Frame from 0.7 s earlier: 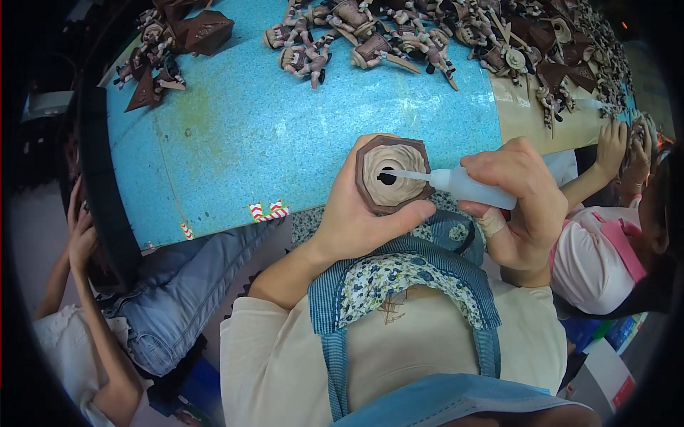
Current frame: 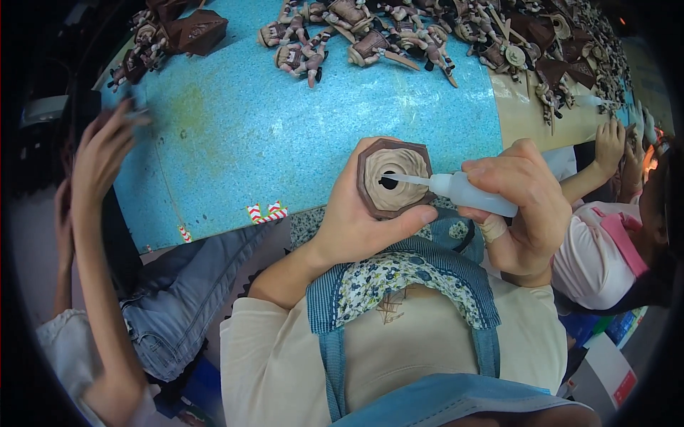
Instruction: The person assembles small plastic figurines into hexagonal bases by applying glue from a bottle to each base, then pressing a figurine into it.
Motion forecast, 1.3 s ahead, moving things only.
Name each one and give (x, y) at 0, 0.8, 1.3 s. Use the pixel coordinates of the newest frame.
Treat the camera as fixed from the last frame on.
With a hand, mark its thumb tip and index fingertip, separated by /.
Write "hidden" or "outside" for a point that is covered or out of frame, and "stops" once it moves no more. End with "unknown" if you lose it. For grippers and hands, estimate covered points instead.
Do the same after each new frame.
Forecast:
brown hexagonal base with beige center: (393, 178) (355, 134) (314, 143)
translucent plastic glue bottle: (473, 192) (524, 111) (518, 112)
left hand: (431, 221)/(404, 147) (384, 171)/(317, 98) (365, 156)/(278, 127)
right hand: (472, 208)/(477, 176) (512, 117)/(538, 100) (384, 50)/(394, 24)

